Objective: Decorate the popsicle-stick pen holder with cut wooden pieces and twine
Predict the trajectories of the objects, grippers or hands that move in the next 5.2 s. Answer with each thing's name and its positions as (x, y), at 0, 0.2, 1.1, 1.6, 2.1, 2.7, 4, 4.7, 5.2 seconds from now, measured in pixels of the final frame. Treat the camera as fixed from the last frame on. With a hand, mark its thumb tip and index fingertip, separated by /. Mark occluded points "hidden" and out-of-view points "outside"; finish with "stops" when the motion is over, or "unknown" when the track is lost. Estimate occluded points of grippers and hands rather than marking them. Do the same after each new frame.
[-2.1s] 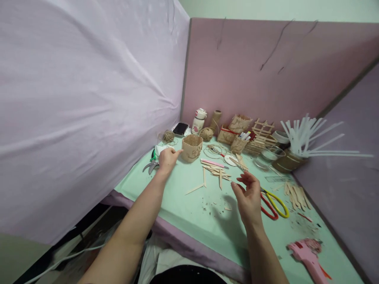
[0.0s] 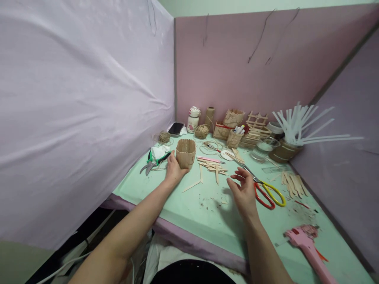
scissors with red and yellow handles: (262, 189) (262, 189) (262, 189) (258, 181) (268, 186) (311, 200) hidden (265, 247) (257, 248)
wooden popsicle stick: hidden hidden hidden hidden hidden hidden (251, 146) (237, 214) (239, 226)
left hand: (188, 170)/(174, 150) (186, 171)/(173, 152) (218, 183)/(219, 186) (187, 173)/(188, 173) (186, 172)/(186, 172) (219, 162)/(220, 162) (256, 145)/(249, 149) (247, 202)/(240, 206) (246, 209)/(240, 212)
right hand: (228, 177)/(237, 169) (236, 179)/(247, 172) (309, 195)/(309, 210) (267, 195)/(266, 189) (276, 198)/(277, 196) (310, 204)/(290, 196) unknown

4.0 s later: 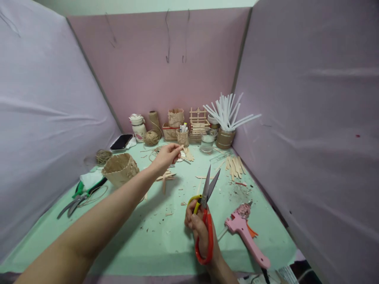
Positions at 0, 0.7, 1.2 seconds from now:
scissors with red and yellow handles: hidden (192, 264) (184, 269)
wooden popsicle stick: (181, 148) (163, 236) (164, 251)
left hand: (183, 146)/(181, 151) (171, 217)/(171, 221) (170, 226)/(170, 229)

